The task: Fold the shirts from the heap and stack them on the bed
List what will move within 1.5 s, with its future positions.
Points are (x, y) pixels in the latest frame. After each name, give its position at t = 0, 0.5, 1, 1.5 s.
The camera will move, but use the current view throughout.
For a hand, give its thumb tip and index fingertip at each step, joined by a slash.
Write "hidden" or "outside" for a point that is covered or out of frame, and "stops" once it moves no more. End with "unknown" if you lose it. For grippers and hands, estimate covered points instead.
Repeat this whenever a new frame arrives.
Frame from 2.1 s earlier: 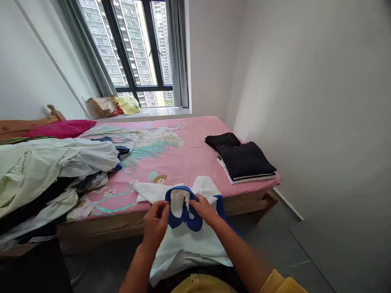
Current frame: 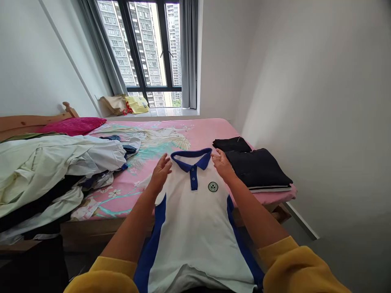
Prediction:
white and blue polo shirt: (194, 228) (194, 225) (187, 226) (187, 223)
left hand: (169, 164)/(166, 157) (150, 191)/(146, 188) unknown
right hand: (215, 159)/(215, 152) (225, 186)/(223, 185) (235, 188)/(235, 191) (233, 184)/(232, 178)

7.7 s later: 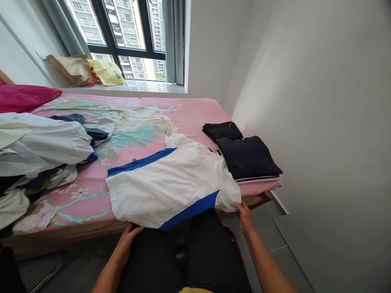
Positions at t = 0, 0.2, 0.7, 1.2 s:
white and blue polo shirt: (174, 181) (176, 185) (175, 194) (174, 195)
left hand: (144, 225)/(141, 219) (149, 220)/(146, 213) (153, 251)/(152, 245) (151, 272)/(146, 266)
right hand: (236, 202)/(236, 200) (235, 206)/(232, 203) (245, 206)/(238, 200) (228, 215)/(229, 212)

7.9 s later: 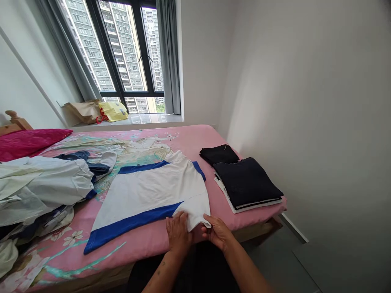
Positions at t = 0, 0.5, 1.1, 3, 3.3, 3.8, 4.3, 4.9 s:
left hand: (188, 230)/(188, 218) (161, 204)/(160, 198) (160, 207)/(158, 199) (80, 247)/(97, 230) (82, 256)/(93, 237) (162, 204)/(169, 199) (146, 191)/(140, 186) (124, 188)/(119, 184)
right hand: (203, 215)/(202, 217) (210, 188)/(211, 191) (202, 174)/(202, 176) (206, 220)/(206, 225) (207, 231)/(209, 240) (193, 193)/(191, 192) (187, 180)/(190, 173) (187, 182)/(190, 175)

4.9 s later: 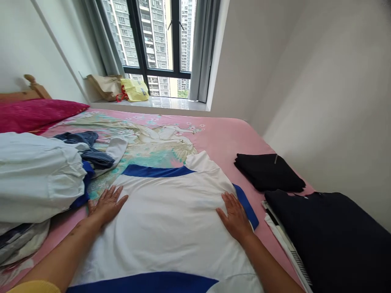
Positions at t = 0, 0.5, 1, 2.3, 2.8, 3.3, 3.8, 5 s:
white and blue polo shirt: (168, 224) (173, 218) (169, 217) (158, 209) (156, 210) (178, 218) (178, 215) (179, 219)
left hand: (125, 194)/(121, 186) (138, 168)/(140, 160) (153, 167)/(153, 166) (188, 194)/(189, 186) (183, 192)/(185, 185) (161, 186)/(157, 178) (135, 170)/(137, 168) (102, 240)/(106, 220)
right hand: (218, 209)/(222, 195) (218, 210)/(221, 194) (218, 209)/(221, 194) (201, 170)/(202, 166) (193, 181)/(196, 172) (188, 191)/(190, 180) stops

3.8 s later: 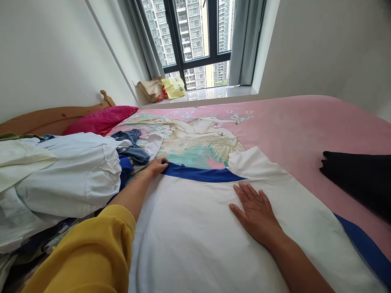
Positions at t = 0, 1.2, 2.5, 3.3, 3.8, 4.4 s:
white and blue polo shirt: (217, 236) (220, 249) (206, 245) (193, 253) (198, 251) (199, 252)
left hand: (168, 166)/(169, 164) (128, 248)/(134, 223) (138, 245)/(140, 219) (132, 243)/(137, 221) (136, 241)/(139, 218) (136, 240)/(139, 217)
right hand: (233, 204)/(234, 187) (233, 206)/(235, 189) (160, 280)/(171, 237) (198, 213)/(208, 196) (194, 240)/(203, 212) (239, 206)/(242, 191)

